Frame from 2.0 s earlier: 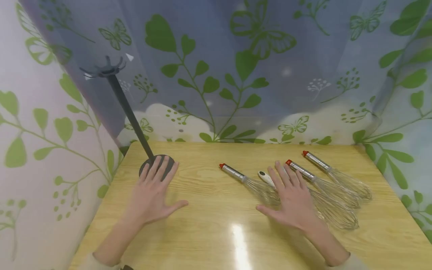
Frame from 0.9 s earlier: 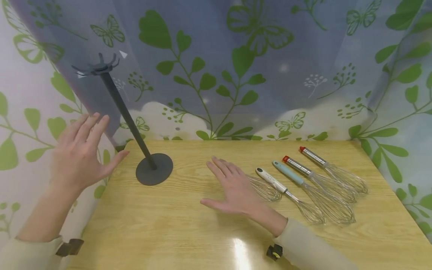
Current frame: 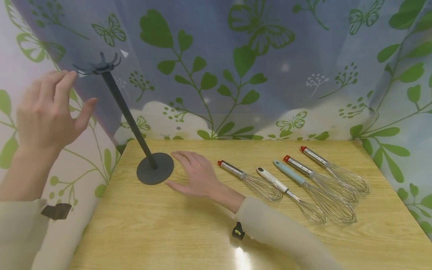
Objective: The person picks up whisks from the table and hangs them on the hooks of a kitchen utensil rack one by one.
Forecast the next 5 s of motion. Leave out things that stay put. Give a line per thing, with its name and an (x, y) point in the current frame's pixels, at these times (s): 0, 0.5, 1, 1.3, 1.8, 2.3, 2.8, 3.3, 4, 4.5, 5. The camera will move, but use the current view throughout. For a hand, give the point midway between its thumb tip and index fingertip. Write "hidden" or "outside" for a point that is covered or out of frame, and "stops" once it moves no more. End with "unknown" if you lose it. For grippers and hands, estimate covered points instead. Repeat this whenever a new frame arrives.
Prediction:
dark gray utensil rack with hooks: (129, 118) (129, 118) (130, 118) (129, 117) (130, 118) (132, 118) (136, 123) (139, 124) (145, 126) (151, 128) (157, 131)
left hand: (90, 88) (105, 79) (105, 78) (101, 75) (102, 76) (107, 78) (109, 79) (111, 80) (119, 82) (126, 84) (134, 86)
right hand: (172, 167) (156, 160) (153, 154) (151, 153) (148, 150) (151, 149) (153, 148) (155, 149) (161, 151) (166, 153) (171, 156)

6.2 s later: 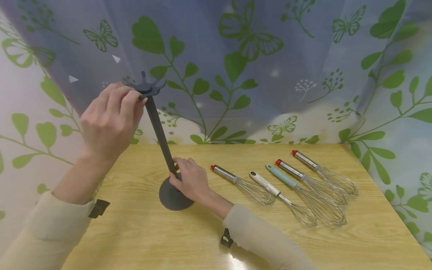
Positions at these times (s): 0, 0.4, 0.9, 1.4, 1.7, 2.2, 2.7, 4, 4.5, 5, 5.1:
dark gray utensil rack with hooks: (162, 141) (166, 144) (173, 147) (178, 148) (181, 149) stops
left hand: (140, 97) (146, 100) (155, 102) (161, 102) (164, 104) (162, 102) (152, 103) (153, 107) stops
right hand: (174, 165) (177, 168) (182, 171) (186, 171) (189, 172) (189, 172) (190, 173) (203, 172) (213, 164) stops

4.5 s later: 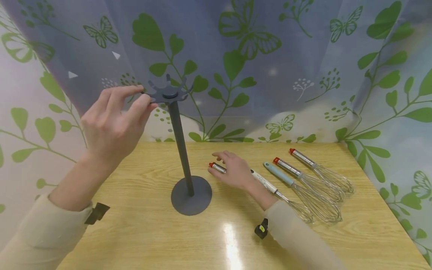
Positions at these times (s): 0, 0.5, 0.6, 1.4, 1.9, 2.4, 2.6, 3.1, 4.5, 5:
steel whisk with red tip: (220, 169) (220, 169) (220, 169) (220, 169) (220, 169) (220, 169) (240, 181) (240, 181) (234, 174) (231, 174)
right hand: (211, 161) (212, 162) (213, 162) (217, 162) (219, 162) (218, 165) (219, 167) (219, 168) (217, 156) (216, 153)

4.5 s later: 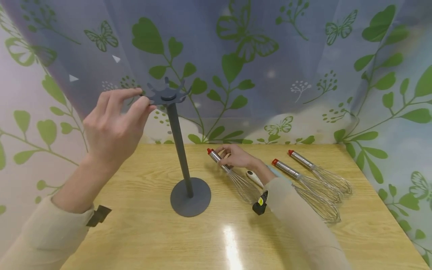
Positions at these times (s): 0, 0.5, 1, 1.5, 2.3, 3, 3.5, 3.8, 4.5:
steel whisk with red tip: (233, 175) (230, 175) (227, 175) (224, 175) (219, 178) (212, 181) (211, 181) (207, 181) (204, 178)
right hand: (216, 157) (215, 154) (216, 154) (215, 153) (211, 154) (207, 157) (206, 156) (203, 156) (200, 152)

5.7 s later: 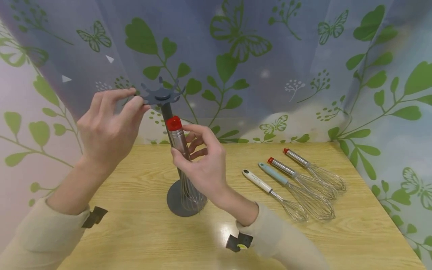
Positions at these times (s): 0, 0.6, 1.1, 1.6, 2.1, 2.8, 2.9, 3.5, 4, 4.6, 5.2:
steel whisk with red tip: (184, 165) (183, 156) (179, 150) (177, 150) (177, 151) (183, 152) (184, 152) (185, 154) (185, 155) (186, 156) (187, 157)
right hand: (181, 140) (180, 131) (173, 127) (171, 127) (170, 128) (172, 126) (173, 126) (174, 126) stops

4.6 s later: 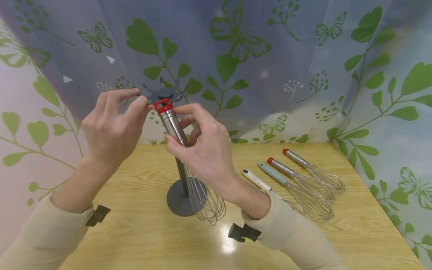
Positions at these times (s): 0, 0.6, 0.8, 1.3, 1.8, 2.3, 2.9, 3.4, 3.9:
steel whisk with red tip: (186, 155) (187, 156) (187, 156) (186, 157) (184, 155) (178, 151) (175, 150) (173, 149) (172, 148)

